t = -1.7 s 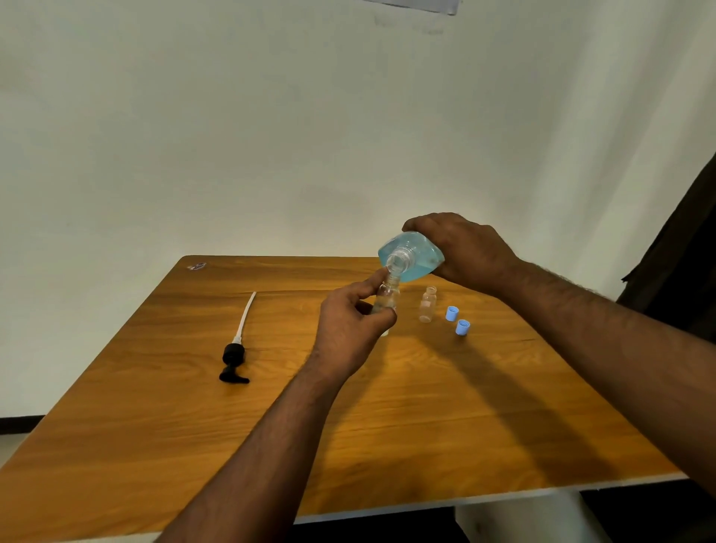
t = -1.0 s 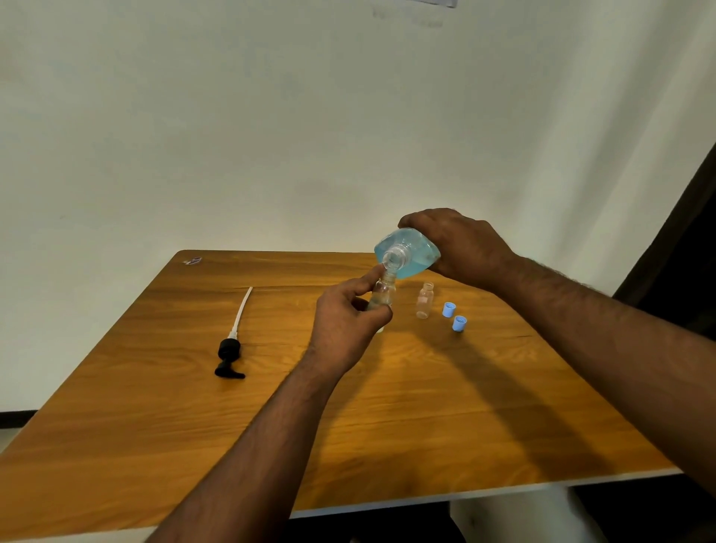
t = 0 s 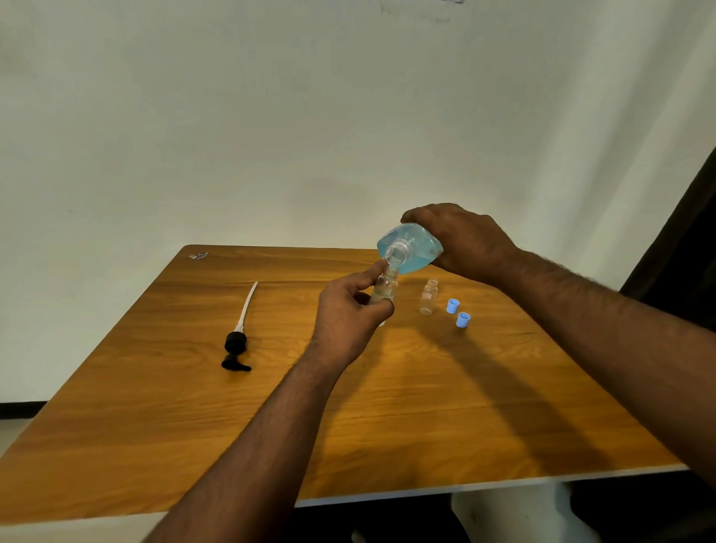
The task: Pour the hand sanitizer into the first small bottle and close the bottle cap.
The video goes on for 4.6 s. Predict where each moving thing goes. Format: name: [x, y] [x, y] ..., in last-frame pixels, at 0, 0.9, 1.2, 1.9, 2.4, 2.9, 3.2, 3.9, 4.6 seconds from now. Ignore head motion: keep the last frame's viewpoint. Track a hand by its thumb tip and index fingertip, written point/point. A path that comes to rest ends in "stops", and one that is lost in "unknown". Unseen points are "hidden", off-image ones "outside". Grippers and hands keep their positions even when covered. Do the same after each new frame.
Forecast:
large clear bottle of blue sanitizer: [415, 246] [415, 247] [414, 247] [415, 247] [416, 247] [414, 247] [401, 260] [368, 274] [370, 289]
small clear bottle: [384, 290] [386, 290] [385, 291] [385, 291] [387, 291] [385, 288] [376, 285] [388, 317] [425, 332]
left hand: [392, 300]/[385, 259] [394, 301]/[385, 259] [393, 303]/[385, 260] [393, 303]/[390, 267] [395, 304]/[388, 261] [394, 300]/[386, 254] [384, 296]/[374, 251] [395, 328]/[388, 302] [432, 343]/[426, 319]
right hand: [407, 257]/[405, 220] [409, 259]/[405, 222] [409, 257]/[404, 222] [409, 258]/[406, 224] [411, 257]/[407, 221] [407, 259]/[405, 221] [398, 282]/[399, 233] [366, 288]/[367, 250] [451, 320]/[466, 307]

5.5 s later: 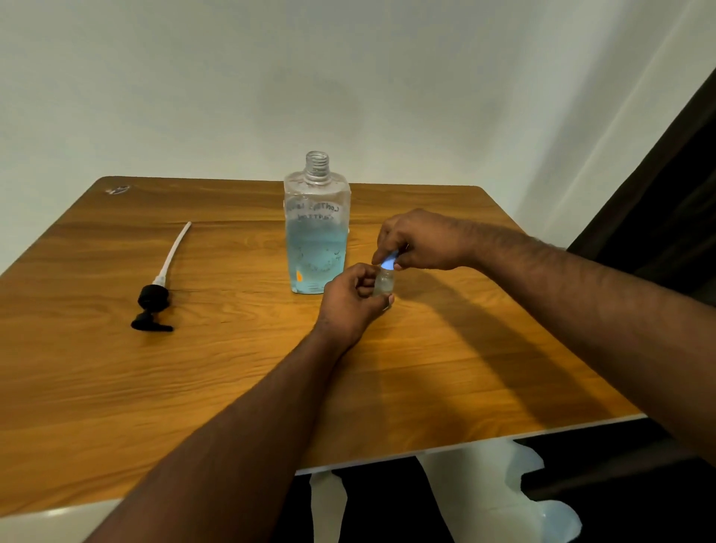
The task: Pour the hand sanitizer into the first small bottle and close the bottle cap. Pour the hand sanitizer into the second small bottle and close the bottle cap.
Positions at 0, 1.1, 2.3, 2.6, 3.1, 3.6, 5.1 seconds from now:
large clear bottle of blue sanitizer: [317, 230] [317, 230] [317, 230] [317, 230] [317, 230] [317, 230] [359, 189]
small clear bottle: [384, 283] [382, 284] [387, 287] [462, 271] [496, 264] stops
small clear bottle: [394, 238] [394, 238] [394, 238] [394, 238] [394, 238] [368, 267] [313, 228]
small blue cap: [388, 263] [385, 266] [390, 260] [463, 249] [495, 244] stops
left hand: [392, 298]/[385, 275] [391, 300]/[385, 278] [399, 308]/[386, 273] [389, 285]/[387, 264] [416, 240]/[384, 221] [386, 272]/[382, 258] [322, 247]/[314, 192]
right hand: [393, 267]/[370, 258] [384, 262]/[386, 249] [375, 250]/[398, 258] [451, 258]/[459, 243] [493, 261]/[485, 231] [399, 239]/[395, 206] [344, 227]/[369, 132]

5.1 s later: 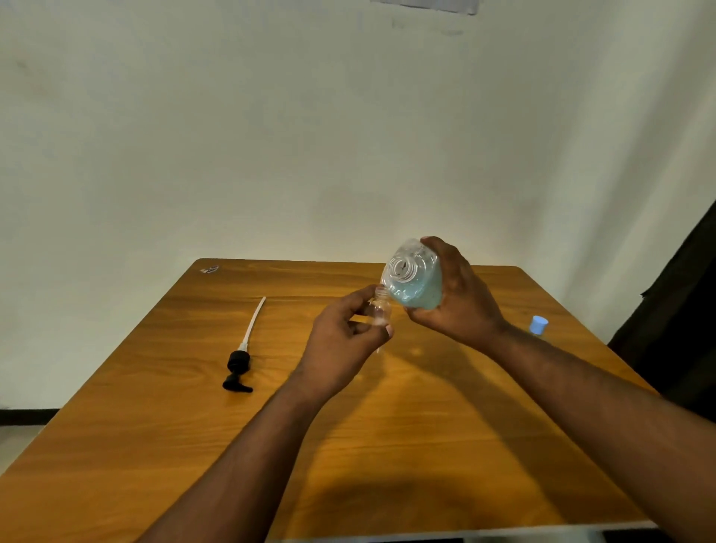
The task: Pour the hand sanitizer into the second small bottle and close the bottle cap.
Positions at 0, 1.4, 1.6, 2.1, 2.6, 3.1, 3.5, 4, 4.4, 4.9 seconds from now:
large clear bottle of blue sanitizer: [415, 278] [463, 282] [465, 281] [469, 284] [468, 284] [465, 284] [461, 282] stops
small clear bottle: [380, 310] [422, 321] [424, 322] [427, 325] [427, 326] [422, 327] [419, 327] stops
left hand: [389, 326]/[382, 282] [431, 339]/[434, 285] [434, 340]/[434, 285] [436, 345]/[438, 292] [437, 345]/[438, 297] [433, 345]/[436, 298] [430, 345]/[435, 304] stops
right hand: [403, 308]/[425, 237] [457, 316]/[461, 241] [462, 319]/[464, 242] [466, 322]/[465, 246] [467, 323]/[461, 248] [462, 321]/[457, 249] [460, 319]/[453, 247] stops

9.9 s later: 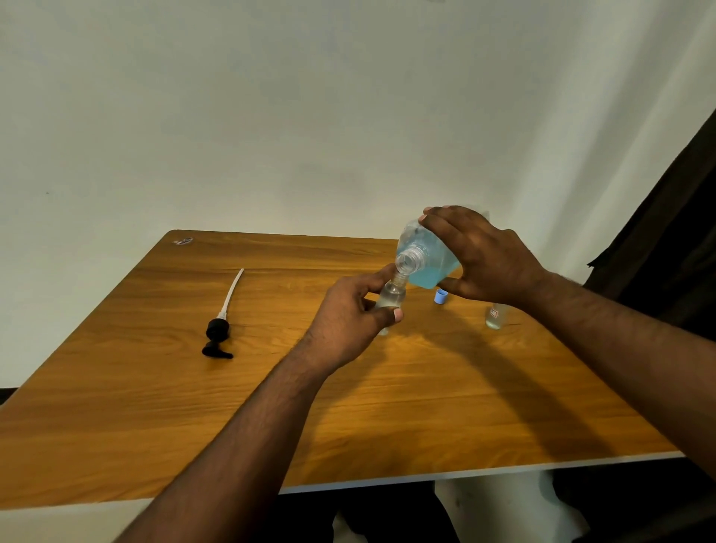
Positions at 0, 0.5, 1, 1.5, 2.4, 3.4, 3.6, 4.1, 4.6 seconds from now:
large clear bottle of blue sanitizer: [433, 252] [431, 254] [421, 261] [392, 280] stops
small clear bottle: [390, 297] [390, 298] [385, 296] [379, 313] [383, 338] [385, 341] stops
small blue cap: [441, 297] [441, 297] hidden hidden [439, 303] [388, 324] stops
left hand: [400, 311]/[405, 283] [399, 313]/[405, 276] [397, 311]/[397, 265] [391, 331]/[386, 298] [392, 354]/[385, 324] [392, 361]/[391, 333] stops
right hand: [434, 286]/[423, 219] [433, 286]/[422, 220] [407, 295]/[422, 219] [379, 284]/[404, 237] [436, 311]/[428, 305] [388, 333]/[382, 313] [370, 331]/[388, 321] [364, 303]/[406, 311] [375, 326]/[389, 322]

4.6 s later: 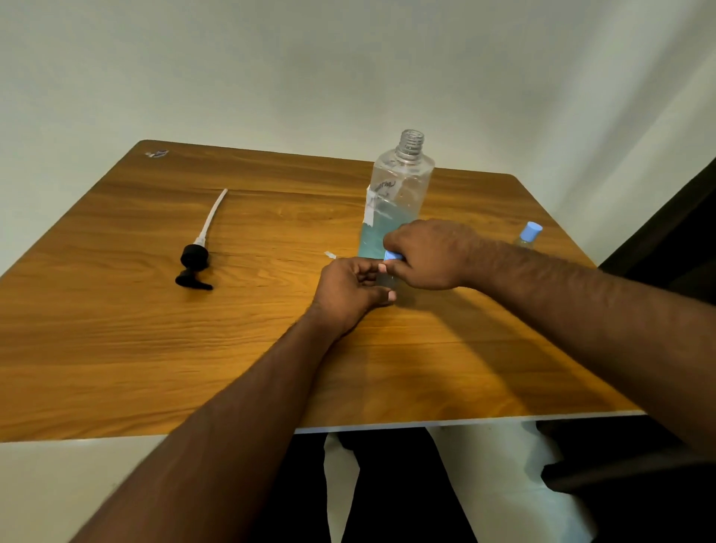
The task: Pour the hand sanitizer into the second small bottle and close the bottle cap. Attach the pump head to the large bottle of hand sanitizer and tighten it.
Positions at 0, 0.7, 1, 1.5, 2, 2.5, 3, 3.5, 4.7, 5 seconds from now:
small clear bottle: [386, 280] [520, 272] [523, 269] [525, 268] [525, 268] [525, 268] [525, 268] [525, 268] [525, 268] hidden
small blue cap: [393, 256] [540, 248] stops
black pump head with white tube: [196, 253] [196, 253] [196, 253] [196, 253] [196, 253] [245, 59] outside outside [413, 130] [411, 134]
left hand: [393, 301]/[391, 272] [449, 291]/[439, 256] [457, 285]/[449, 256] [359, 304]/[362, 300] [238, 297]/[245, 296] [316, 243]/[305, 221] [444, 146]/[400, 99] [431, 156]/[384, 109] [420, 192]/[365, 116] [422, 192]/[372, 122]
right hand: [377, 258]/[394, 255] [528, 247]/[535, 243] [515, 267]/[531, 251] [402, 313]/[403, 300] [213, 259]/[169, 246] [254, 73]/[229, 45] outside outside [399, 142]/[407, 120] [428, 123]/[414, 116]

